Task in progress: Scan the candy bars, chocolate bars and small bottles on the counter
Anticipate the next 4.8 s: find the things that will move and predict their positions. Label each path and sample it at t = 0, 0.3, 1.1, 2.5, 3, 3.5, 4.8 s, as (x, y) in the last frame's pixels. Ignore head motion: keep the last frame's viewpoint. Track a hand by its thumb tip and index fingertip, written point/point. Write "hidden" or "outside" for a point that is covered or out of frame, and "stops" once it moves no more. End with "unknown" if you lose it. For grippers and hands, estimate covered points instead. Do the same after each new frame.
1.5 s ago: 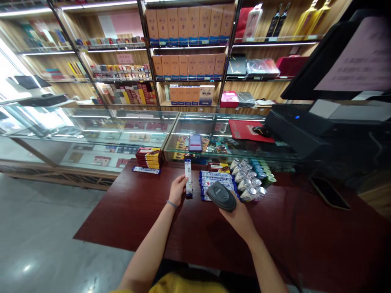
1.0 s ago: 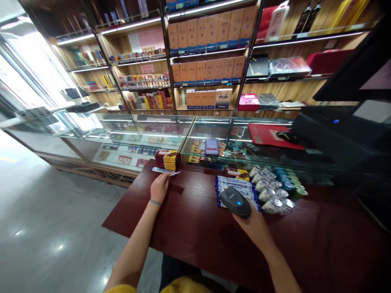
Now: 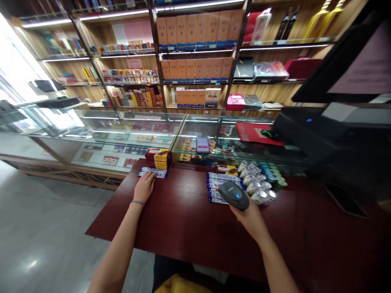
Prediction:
gray handheld barcode scanner: (233, 195) (252, 196) (276, 208) (224, 193) (217, 193) (217, 193) (263, 201)
blue and white candy bar: hidden hidden (232, 197) (187, 175) (157, 178) (152, 179) (151, 179)
left hand: (155, 179)/(157, 173) (178, 179)/(180, 174) (233, 199)/(236, 197) (187, 175)/(186, 170) (153, 183)/(157, 179) (147, 185)/(154, 179) (229, 196)/(234, 188)
right hand: (231, 204)/(233, 195) (248, 205)/(249, 194) (274, 218)/(274, 210) (223, 203)/(223, 190) (217, 201)/(217, 190) (215, 200)/(216, 191) (262, 212)/(263, 197)

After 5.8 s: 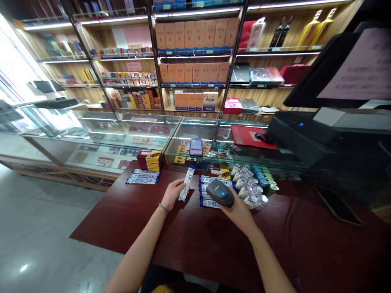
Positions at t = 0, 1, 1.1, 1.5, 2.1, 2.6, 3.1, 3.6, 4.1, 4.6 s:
gray handheld barcode scanner: hidden (194, 192) (192, 194) (190, 195) (212, 193) (249, 205) (246, 202) (243, 199) (225, 200) (217, 193)
blue and white candy bar: (186, 185) (143, 184) (140, 187) stops
blue and white candy bar: hidden hidden hidden hidden hidden (219, 184) (220, 183) (199, 183) (195, 186) (180, 169)
left hand: (189, 184)/(189, 181) (143, 186)/(146, 186) (139, 189)/(142, 189) (139, 191)/(142, 188) (164, 187)/(167, 180) (210, 188)/(214, 183) (218, 185)/(222, 183) (200, 179)/(202, 179) (195, 182)/(196, 182) (177, 177)/(176, 173)

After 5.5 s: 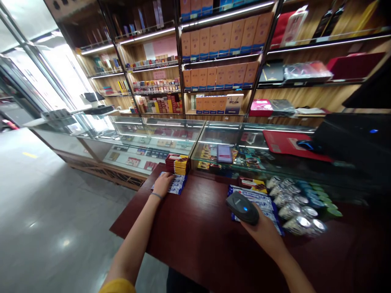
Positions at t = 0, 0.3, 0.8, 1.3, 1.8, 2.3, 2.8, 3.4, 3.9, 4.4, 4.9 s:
gray handheld barcode scanner: (242, 208) (254, 209) (296, 228) (315, 237) (298, 227) (264, 221) (260, 216) (244, 213) (244, 213) (275, 221) (309, 236)
blue and white candy bar: hidden hidden (255, 199) (256, 200) (228, 191) (224, 194) (216, 186) (175, 181) (171, 182) stops
left hand: (170, 181)/(176, 176) (183, 182)/(187, 177) (239, 200)/(242, 193) (253, 206)/(256, 200) (226, 189)/(227, 188) (224, 191)/(224, 191) (217, 187)/(214, 182) (172, 184)/(176, 181) (167, 186)/(173, 180) (202, 189)/(205, 183) (252, 212)/(257, 206)
right hand: (242, 217)/(242, 204) (253, 220)/(253, 204) (294, 239)/(294, 222) (313, 250)/(312, 232) (296, 239)/(296, 224) (264, 232)/(261, 215) (260, 228)/(260, 213) (245, 224)/(245, 210) (244, 224)/(243, 211) (274, 233)/(274, 219) (307, 250)/(307, 231)

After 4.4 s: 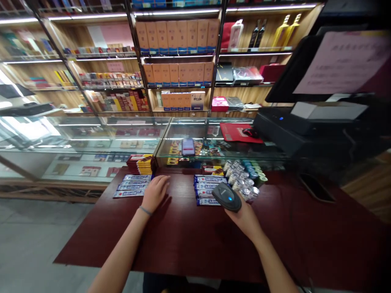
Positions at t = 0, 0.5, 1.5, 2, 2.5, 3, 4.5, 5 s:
gray handheld barcode scanner: (227, 197) (248, 201) (224, 201) (223, 198) (212, 197) (208, 197) (254, 210) (241, 206)
blue and white candy bar: hidden (213, 191) (191, 185) (188, 182) (148, 185) (136, 188) stops
blue and white candy bar: (209, 203) (209, 203) (209, 203) (209, 203) hidden hidden (222, 202) (200, 187)
left hand: (168, 184)/(170, 178) (212, 194)/(215, 189) (190, 184)/(193, 189) (189, 182)/(190, 180) (144, 189)/(148, 183) (129, 193)/(137, 185) (215, 204)/(216, 202) (196, 186)/(198, 190)
right hand: (226, 207)/(226, 196) (247, 212)/(247, 198) (224, 210)/(223, 199) (223, 208)/(223, 196) (212, 206)/(211, 194) (208, 206)/(209, 194) (257, 220)/(254, 211) (242, 215)/(240, 200)

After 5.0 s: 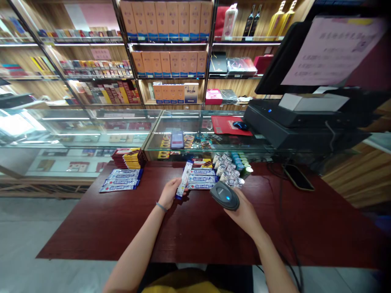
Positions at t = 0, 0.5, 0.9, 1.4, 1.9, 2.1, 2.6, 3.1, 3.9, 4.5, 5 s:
gray handheld barcode scanner: (225, 196) (213, 194) (202, 190) (187, 190) (187, 191) (195, 191) (221, 191) (235, 195) (217, 193) (207, 192) (197, 192)
blue and white candy bar: (185, 179) (182, 179) (162, 167) (116, 187) stops
blue and white candy bar: hidden hidden hidden hidden hidden hidden (198, 172) (201, 173) (182, 180) (174, 175) (131, 171)
left hand: (183, 178)/(185, 182) (183, 179)/(185, 182) (163, 176)/(162, 170) (118, 189)/(123, 183) (116, 192)/(121, 183) (123, 192)/(126, 182) (181, 184)/(183, 173) (197, 182)/(200, 176) (180, 180)/(183, 179) (173, 177)/(174, 175) (122, 177)/(127, 172)
right hand: (226, 205)/(224, 190) (214, 203)/(213, 191) (202, 198)/(200, 187) (188, 196)/(186, 188) (188, 197)/(187, 188) (195, 197)/(194, 187) (221, 201)/(221, 188) (235, 204)/(234, 191) (218, 201)/(217, 190) (208, 200)/(207, 189) (199, 198)/(198, 190)

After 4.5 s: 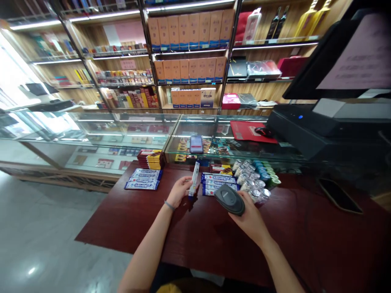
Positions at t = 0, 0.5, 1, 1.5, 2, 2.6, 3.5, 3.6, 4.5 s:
gray handheld barcode scanner: (230, 199) (219, 198) (219, 197) (233, 198) (258, 207) (256, 205) (231, 198) (230, 198) (220, 198)
blue and white candy bar: (194, 179) (153, 172) (149, 172) (146, 172) (146, 172) (146, 172) (146, 172) (146, 172) hidden
blue and white candy bar: hidden hidden hidden hidden (223, 186) (219, 182) (197, 176) (195, 174) (147, 173)
left hand: (194, 181)/(193, 179) (145, 176)/(150, 172) (142, 175)/(147, 173) (165, 174)/(167, 169) (213, 189)/(216, 183) (210, 186)/(212, 186) (196, 180)/(196, 176) (193, 180)/(192, 173) (139, 177)/(144, 173)
right hand: (231, 208)/(229, 197) (220, 206)/(220, 197) (221, 204)/(220, 196) (233, 206)/(233, 194) (258, 217)/(258, 202) (256, 213)/(256, 201) (232, 207)/(231, 196) (230, 207)/(230, 196) (220, 204)/(221, 196)

